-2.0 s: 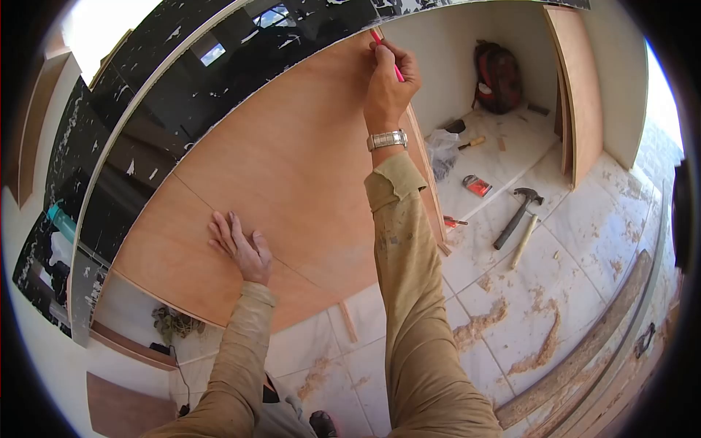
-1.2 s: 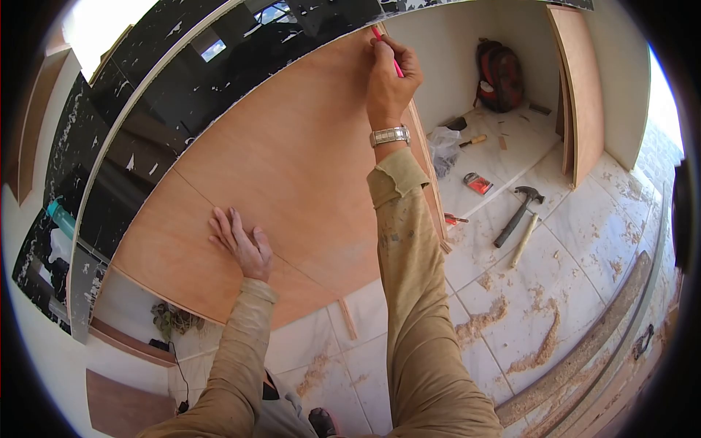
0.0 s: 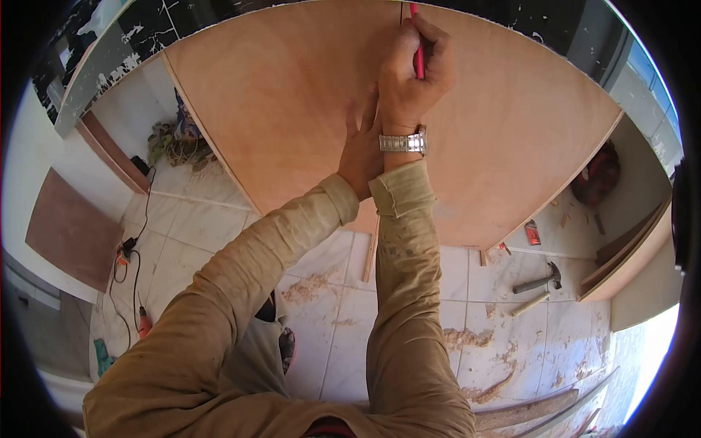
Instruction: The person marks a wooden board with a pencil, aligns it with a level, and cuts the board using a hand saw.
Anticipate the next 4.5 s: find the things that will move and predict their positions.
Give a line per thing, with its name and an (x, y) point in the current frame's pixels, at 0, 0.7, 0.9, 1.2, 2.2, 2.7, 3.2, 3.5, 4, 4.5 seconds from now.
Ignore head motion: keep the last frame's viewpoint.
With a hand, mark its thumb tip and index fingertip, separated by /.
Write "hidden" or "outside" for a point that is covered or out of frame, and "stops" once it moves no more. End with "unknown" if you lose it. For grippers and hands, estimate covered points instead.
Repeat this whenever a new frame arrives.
pink pencil: (417, 44) (416, 44) (434, 47) (491, 89) hidden hidden (566, 190) hidden hidden hidden
left hand: (415, 159)/(414, 111) (417, 160)/(417, 121) (406, 148)/(410, 106) (407, 147)/(417, 106) (400, 107)/(386, 75) (402, 114)/(390, 76) (400, 118)/(387, 78) (412, 97)/(386, 52) (400, 130)/(377, 86) (381, 148)/(381, 131)
right hand: (412, 32)/(414, 20) (409, 32)/(412, 22) (424, 36)/(424, 31) (518, 80)/(507, 76) (579, 163)/(583, 150) (582, 161)/(581, 148) (592, 169)/(585, 154) (590, 165)/(594, 147) (584, 168)/(584, 146) (563, 184)/(563, 166)

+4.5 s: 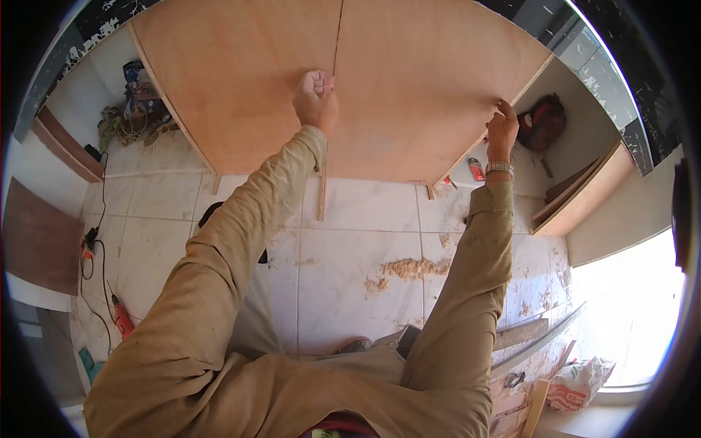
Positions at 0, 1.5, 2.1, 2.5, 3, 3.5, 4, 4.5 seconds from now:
left hand: (327, 87)/(327, 73) (332, 85)/(336, 63) (329, 83)/(333, 60) (329, 89)/(333, 58) (333, 69)/(337, 64) (343, 80)/(341, 67) (343, 95)/(344, 80) (392, 102)/(382, 88)

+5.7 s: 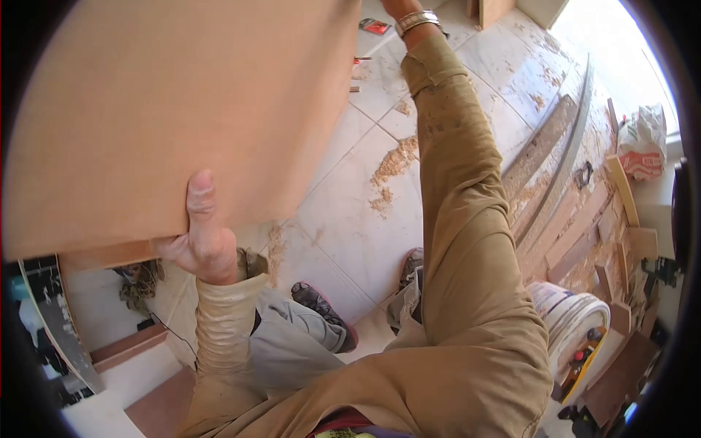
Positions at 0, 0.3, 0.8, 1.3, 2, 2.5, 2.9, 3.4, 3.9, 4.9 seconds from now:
plywood board: (186, 104) (249, 74) (413, 230) (523, 247) (494, 258) (495, 274) (495, 286) (516, 268) (512, 273) (512, 273)
yellow hand plane: (580, 367) (580, 367) (590, 372) (550, 427) (496, 423) (504, 427) stops
metal spirit level: hidden (493, 382) (493, 382) (493, 382) (493, 382) (511, 385) (526, 387) (551, 408) (542, 418) (543, 416)
left hand: (196, 176)/(180, 164) (146, 161)/(135, 130) unknown
right hand: outside (487, 44)/(479, 40) (581, 394)/(587, 391) (533, 434)/(530, 435) (481, 421)/(475, 424) unknown

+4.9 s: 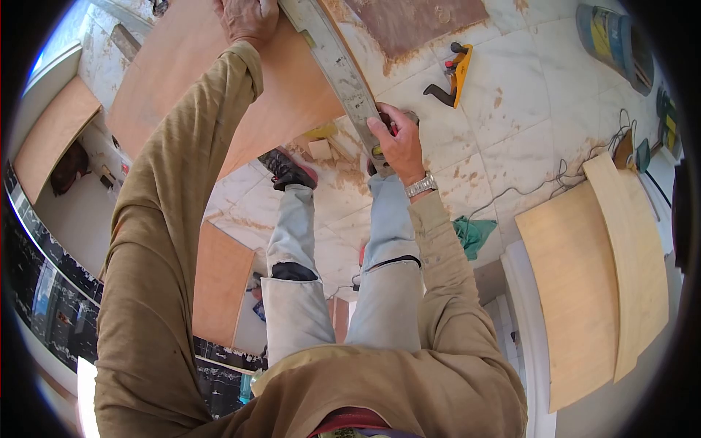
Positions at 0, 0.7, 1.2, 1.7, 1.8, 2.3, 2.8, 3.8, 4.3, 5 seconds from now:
pink pencil: (392, 127) (392, 129) (393, 130) (393, 130) (394, 129) (396, 129) (436, 75) outside (398, 121) outside
metal spirit level: (337, 66) (307, 22) (308, 18) (329, 48) (330, 47) (330, 44) (315, 26) (312, 22) (325, 38) (315, 25)
right hand: (371, 119)/(376, 107) (371, 119)/(375, 110) (371, 119)/(375, 108) (370, 121)/(377, 110) (371, 121)/(377, 109) (372, 121)/(376, 109) (448, 50)/(426, 50) outside (392, 113)/(388, 108) outside

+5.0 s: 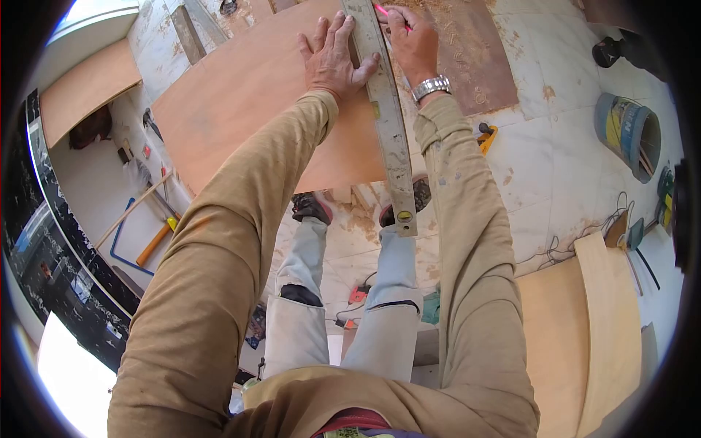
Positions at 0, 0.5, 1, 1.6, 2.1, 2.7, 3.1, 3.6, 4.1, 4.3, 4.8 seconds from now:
pink pencil: (392, 18) (426, 186) hidden hidden (425, 216) hidden hidden hidden hidden hidden hidden
metal spirit level: (384, 101) (389, 110) (427, 130) (493, 185) (498, 173) stops
hand saw with yellow handle: (347, 177) (347, 177) (347, 177) (347, 177) (347, 177) (336, 164) (336, 180) (418, 242) (421, 138) (422, 127) (445, 104)
left hand: (378, 57)/(348, 17) (372, 59)/(345, 18) (361, 45)/(342, 16) (355, 44)/(350, 26) (335, 94)/(333, 74) (337, 168)/(319, 161) (334, 178)/(333, 177) (328, 269)/(323, 260) (315, 414)/(315, 416) (141, 303)/(154, 295) outside
right hand: (393, 11)/(386, 9) (422, 183)/(419, 177) (405, 209)/(423, 201) (453, 210)/(463, 215) (422, 227)/(420, 215) (307, 340)/(303, 345) (318, 235)/(327, 213) (403, 268)/(412, 248) (407, 166)/(424, 143) (408, 157)/(422, 136) (433, 130)/(440, 119)

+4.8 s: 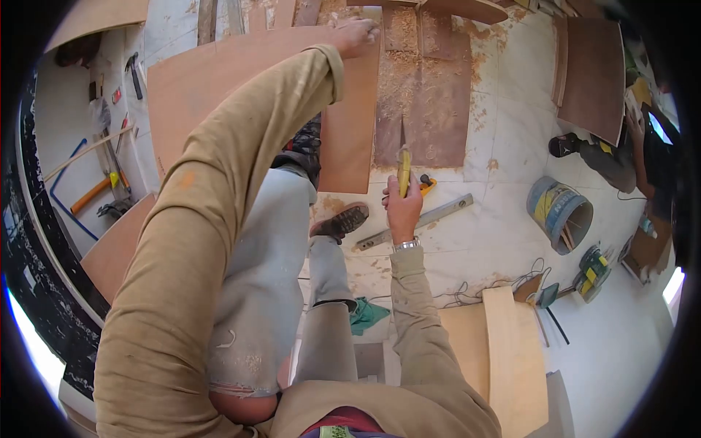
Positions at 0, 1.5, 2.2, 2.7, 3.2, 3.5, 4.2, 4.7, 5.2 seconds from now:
hand saw with yellow handle: (403, 159) (384, 65) (399, 83) (386, 95) (386, 91) (385, 49) (384, 64) (384, 68) (386, 83)
left hand: (371, 31)/(369, 24) (377, 30)/(367, 28) (382, 27)/(370, 29) (378, 28)/(369, 27) (380, 29)/(370, 30) (378, 29)/(368, 31) (353, 65)/(361, 26) stops
right hand: (388, 177)/(395, 169) (382, 84)/(380, 89) (403, 103)/(391, 113) (387, 117)/(380, 118) (386, 109)/(380, 121) (385, 71)/(382, 71) (384, 81)/(379, 85) (385, 85)/(379, 91) (385, 101)/(381, 97)

